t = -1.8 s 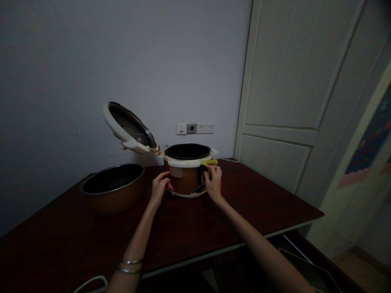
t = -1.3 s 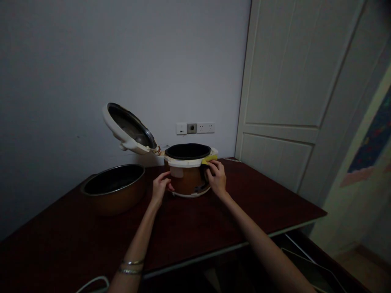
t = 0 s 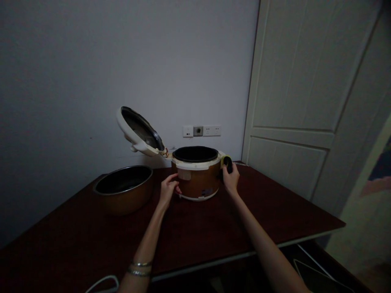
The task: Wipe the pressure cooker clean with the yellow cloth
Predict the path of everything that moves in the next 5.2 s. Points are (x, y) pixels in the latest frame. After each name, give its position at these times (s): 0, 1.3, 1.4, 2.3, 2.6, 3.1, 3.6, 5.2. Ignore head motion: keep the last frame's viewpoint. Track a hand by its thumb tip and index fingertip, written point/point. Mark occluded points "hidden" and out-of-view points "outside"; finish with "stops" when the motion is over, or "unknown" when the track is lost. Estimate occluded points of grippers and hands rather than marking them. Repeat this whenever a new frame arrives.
yellow and black cloth: (227, 164) (192, 163) (195, 164) (227, 153) (221, 152) (219, 155) (211, 168) hidden
left hand: (179, 182)/(179, 174) (188, 179)/(180, 175) (188, 180)/(179, 174) (188, 180)/(180, 174) (189, 180)/(180, 174) (189, 182)/(180, 174) (181, 182)/(176, 175) unknown
right hand: (225, 165)/(226, 162) (195, 170)/(190, 162) (199, 171)/(192, 161) (229, 156)/(228, 151) (222, 154)/(220, 150) (219, 161)/(219, 160) (213, 179)/(204, 170) (213, 191)/(209, 192)

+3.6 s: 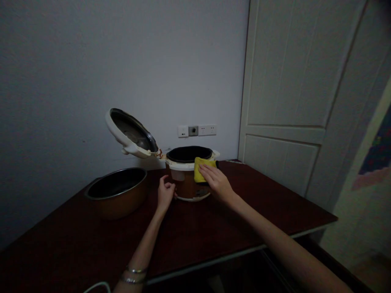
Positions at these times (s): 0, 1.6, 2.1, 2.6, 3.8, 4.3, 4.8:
yellow and black cloth: (203, 168) hidden hidden (171, 180) (171, 187) (181, 194) (177, 189)
right hand: (205, 179)/(196, 171) (207, 191)/(203, 192) (206, 192)/(202, 194) (205, 193)/(201, 194) (204, 194)/(200, 198) (200, 197)/(195, 196) (177, 201)/(171, 196)

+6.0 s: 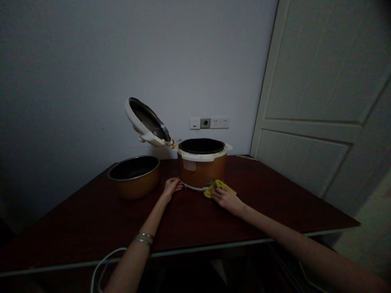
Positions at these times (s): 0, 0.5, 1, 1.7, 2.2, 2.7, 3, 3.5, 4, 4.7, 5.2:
yellow and black cloth: (219, 188) (236, 173) (228, 176) (218, 194) (212, 184) (207, 189) (210, 189) (206, 196) (206, 199) (205, 194) (209, 197)
left hand: (181, 178)/(180, 179) (181, 180)/(178, 177) (182, 181)/(182, 177) (182, 185)/(178, 177) (181, 184)/(180, 177) (179, 181)/(179, 178) (192, 184)/(188, 193) (203, 195)/(197, 202) (207, 197)/(203, 198) (201, 187)/(199, 191) (205, 188)/(202, 196)
right hand: (216, 198)/(209, 198) (237, 177)/(235, 171) (228, 169)/(227, 170) (218, 190)/(218, 189) (216, 189)/(212, 182) (208, 196)/(205, 189) (208, 198)/(201, 192) (211, 193)/(209, 187) (208, 198)/(208, 192) (207, 188)/(208, 188) (210, 188)/(211, 190)

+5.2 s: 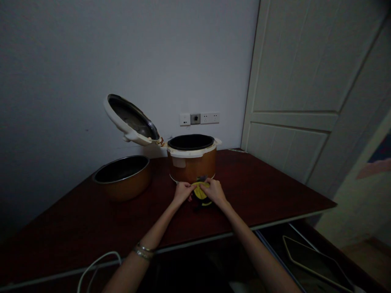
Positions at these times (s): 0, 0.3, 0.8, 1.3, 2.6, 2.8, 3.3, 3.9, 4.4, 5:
yellow and black cloth: (200, 193) (200, 192) (198, 193) (200, 195) (198, 193) (201, 194) (198, 196) (201, 202) (174, 189) (171, 174)
left hand: (196, 185)/(193, 192) (194, 183)/(192, 190) (192, 183)/(190, 191) (194, 186)/(190, 194) (192, 183)/(190, 190) (196, 183)/(193, 192) (193, 186)/(189, 194) (195, 192)/(191, 199) (166, 180)/(168, 179) (175, 179)/(175, 173)
right hand: (201, 184)/(203, 186) (200, 183)/(203, 183) (198, 183)/(201, 184) (199, 186)/(202, 186) (198, 183)/(201, 184) (201, 183)/(204, 184) (198, 187)/(201, 186) (197, 190)/(199, 191) (189, 201)/(187, 191) (191, 202)/(187, 195)

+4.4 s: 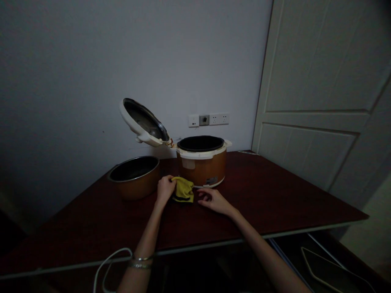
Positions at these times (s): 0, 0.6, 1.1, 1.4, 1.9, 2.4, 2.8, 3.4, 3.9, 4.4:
yellow and black cloth: (183, 190) (180, 175) (187, 184) (201, 190) (171, 161) (176, 167) (179, 168) (195, 170) (231, 144) (232, 131)
left hand: (175, 180)/(177, 180) (184, 179)/(184, 173) (190, 187)/(189, 185) (202, 194)/(204, 193) (171, 161)/(173, 160) (176, 162)/(179, 166) (177, 165)/(178, 165) (192, 163)/(198, 163) (198, 146)/(201, 146) (201, 154)/(203, 157)
right hand: (199, 202)/(196, 192) (200, 204)/(196, 196) (201, 204)/(196, 199) (204, 203)/(202, 207) (204, 204)/(199, 206) (204, 205)/(199, 206) (204, 201)/(199, 203) (202, 169)/(201, 157) (234, 140)/(234, 139) (234, 133)/(232, 132)

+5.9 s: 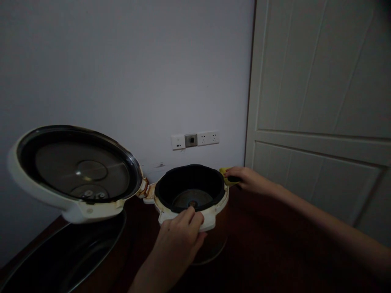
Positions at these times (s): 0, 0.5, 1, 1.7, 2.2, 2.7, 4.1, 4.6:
yellow and black cloth: hidden (244, 168) (234, 171) (232, 182) (241, 172) (232, 180) (234, 179) (234, 183)

